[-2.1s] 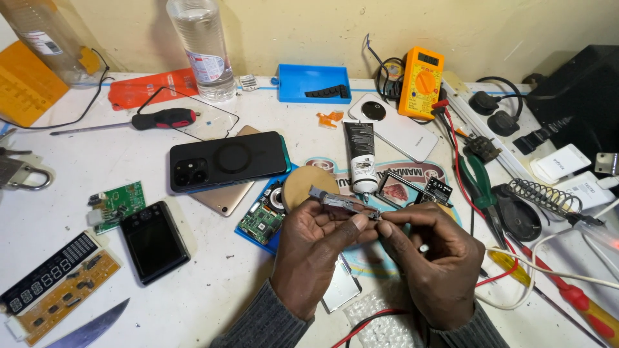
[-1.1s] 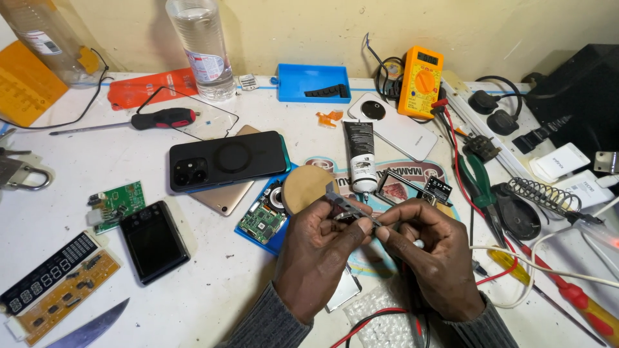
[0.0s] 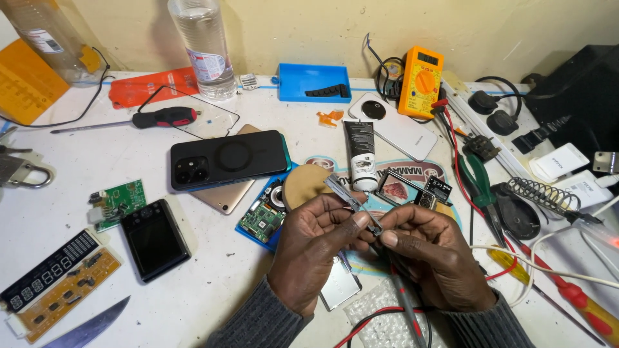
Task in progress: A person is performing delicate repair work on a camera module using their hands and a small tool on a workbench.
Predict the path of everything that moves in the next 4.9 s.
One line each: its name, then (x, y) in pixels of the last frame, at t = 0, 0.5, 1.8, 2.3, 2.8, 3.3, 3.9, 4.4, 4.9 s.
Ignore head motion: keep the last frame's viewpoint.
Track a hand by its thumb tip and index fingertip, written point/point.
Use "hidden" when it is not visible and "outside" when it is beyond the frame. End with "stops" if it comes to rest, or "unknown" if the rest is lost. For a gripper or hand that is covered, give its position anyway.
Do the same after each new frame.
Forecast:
grey plastic camera frame strip: (352, 204) (354, 198) (352, 202) (352, 203) (351, 202) (366, 233) (350, 227) stops
green precision screwdriver: hidden hidden hidden hidden (393, 259) (393, 259) (388, 244) (474, 188) (469, 197)
left hand: (366, 214)/(365, 206) (369, 213)/(360, 203) (366, 212)/(356, 211) (368, 212)/(362, 205) (362, 210)/(370, 197) (366, 222)/(373, 214) (353, 209)/(361, 192) (354, 202)/(367, 191) (353, 204)/(368, 194)
right hand: (387, 235)/(382, 230) (392, 234)/(381, 230) (383, 238)/(385, 232) (385, 232)/(387, 230) (396, 218)/(395, 216) (396, 223)/(390, 212) (383, 232)/(384, 233) (433, 187)/(437, 163) (412, 194)/(423, 192)

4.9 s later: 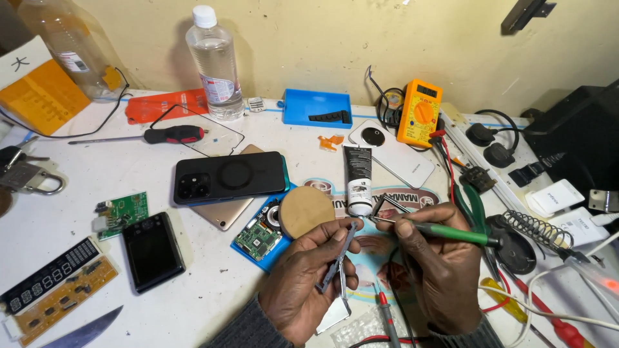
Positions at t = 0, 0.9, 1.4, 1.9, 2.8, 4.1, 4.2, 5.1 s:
grey plastic camera frame strip: (339, 255) (339, 257) (340, 260) (337, 262) (335, 266) (335, 266) (335, 267) (331, 269)
green precision screwdriver: (443, 232) (429, 254) (434, 260) (429, 261) (426, 263) (433, 264) stops
left hand: (343, 230)/(359, 220) (343, 233)/(354, 220) (340, 238)/(350, 228) (338, 236)/(350, 225) (338, 236)/(347, 224) (340, 232)/(348, 242) (341, 233)/(351, 233) (342, 233)/(346, 242)
right hand: (400, 223)/(411, 222) (389, 234)/(396, 231) (390, 240)/(397, 237) (385, 244)/(394, 239) (381, 249)/(392, 243) (385, 251)/(396, 248) stops

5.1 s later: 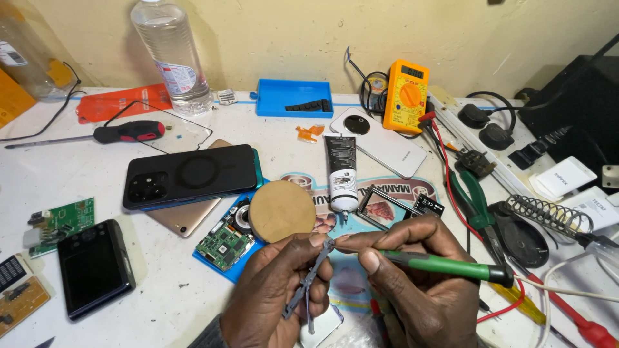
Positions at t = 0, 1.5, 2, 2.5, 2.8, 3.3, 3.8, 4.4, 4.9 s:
grey plastic camera frame strip: (309, 277) (313, 287) (334, 278) (342, 280) (348, 277) (317, 282) (330, 266) (305, 294) (298, 300)
green precision screwdriver: (430, 264) (334, 293) stops
left hand: (321, 233)/(328, 244) (321, 245)/(325, 236) (333, 253)/(322, 225) (321, 261)/(321, 224) (335, 266)/(324, 226) (336, 274)/(342, 252) (325, 266)/(338, 256) (321, 269)/(327, 280) (283, 224)/(316, 261)
right hand: (369, 251)/(383, 249) (353, 260)/(351, 249) (347, 268)/(347, 263) (355, 277)/(356, 263) (359, 274)/(358, 260) (351, 260)/(354, 255) (349, 264)/(345, 260) (361, 289)/(338, 281) (341, 296)/(340, 292)

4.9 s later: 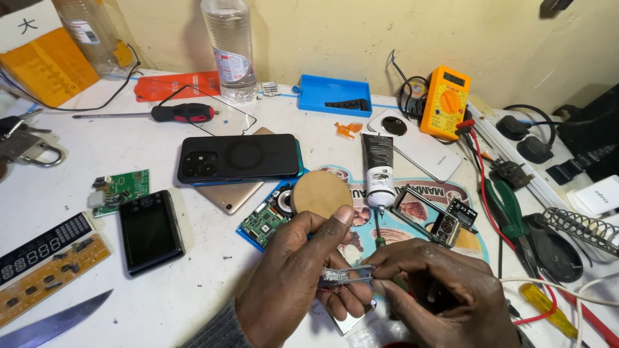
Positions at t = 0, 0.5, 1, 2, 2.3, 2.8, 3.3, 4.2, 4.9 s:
grey plastic camera frame strip: (345, 276) (390, 222) (419, 182) (407, 191) (405, 196) (368, 209) (369, 209) (367, 211) (375, 213)
camera module with lens and green circuit board: (269, 217) (269, 217) (272, 218) (261, 184) (290, 200) (321, 218) (319, 213) (326, 218) (326, 219)
left hand: (339, 203)/(360, 244) (262, 158)/(275, 179) (283, 240)/(270, 188) (257, 183)/(249, 156) (288, 196)/(302, 159) (320, 213)/(320, 180) (330, 223)/(317, 176) (345, 230)/(320, 183) (342, 233)/(320, 175)
right hand: (386, 277)/(385, 274) (414, 257)/(419, 251) (426, 227)/(428, 223) (416, 237)/(418, 230) (415, 242)/(412, 233) (384, 258)/(390, 247) (385, 258)/(390, 247) (384, 255)/(389, 246) (397, 250)/(396, 244)

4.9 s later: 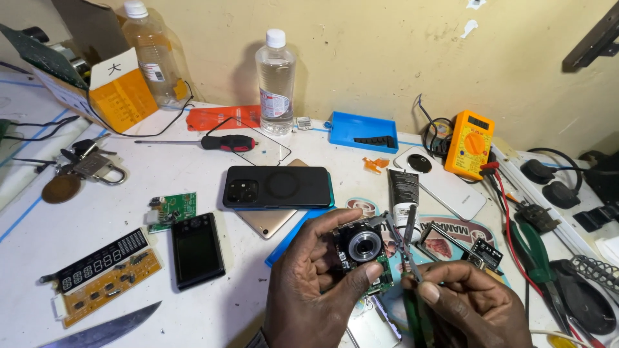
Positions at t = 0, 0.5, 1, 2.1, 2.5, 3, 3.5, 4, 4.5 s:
grey plastic camera frame strip: (403, 249) (406, 253) (403, 253) (393, 256) (393, 259) (392, 264) (389, 268) (388, 279) (395, 279)
camera module with lens and green circuit board: (365, 254) (365, 257) (365, 259) (364, 270) (364, 273) (357, 277) (354, 271) (339, 273) (341, 279)
left hand: (380, 269)/(360, 214) (378, 268)/(364, 216) (378, 272)/(366, 214) (366, 274)/(374, 220) (362, 281)/(372, 219) (363, 268)/(363, 231) (364, 266)/(368, 228) (362, 256)/(357, 241) (366, 266)/(362, 247)
right hand: (424, 287)/(423, 281) (428, 290)/(429, 282) (427, 293)/(426, 286) (413, 291)/(416, 285) (414, 291)/(415, 286) (413, 299)/(413, 289) (409, 304)/(410, 293) (401, 309)/(405, 300) (412, 311)/(415, 301)

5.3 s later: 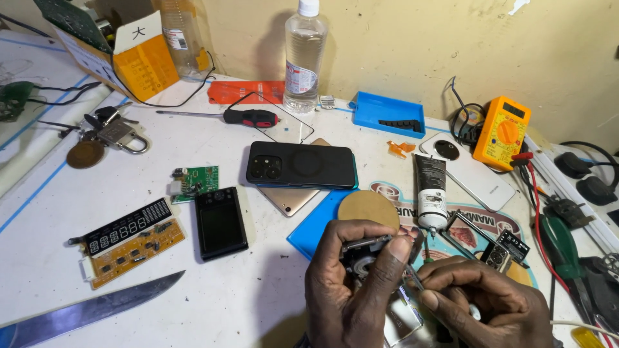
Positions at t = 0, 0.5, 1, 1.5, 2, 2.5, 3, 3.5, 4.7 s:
grey plastic camera frame strip: (410, 271) (395, 259) (391, 255) (390, 255) (397, 258) (401, 244) (390, 244) (378, 249) (381, 254)
camera module with lens and green circuit board: (368, 259) (374, 263) (373, 262) (373, 261) (379, 264) (383, 254) (379, 253) (374, 254) (378, 259)
left hand: (400, 243)/(393, 237) (377, 222)/(373, 221) (367, 220)/(368, 219) (374, 223)/(361, 217) (377, 227)/(375, 221) (429, 263)/(396, 237) (420, 255)/(385, 230) (421, 265)/(384, 246) (423, 266)/(384, 248)
right hand: (424, 297)/(426, 290) (416, 286)/(417, 282) (414, 285)/(415, 279) (413, 289)/(418, 280) (409, 289)/(430, 281) (432, 285)/(445, 271) (427, 280)/(438, 276) (427, 296)/(447, 265) (436, 294)/(437, 296)

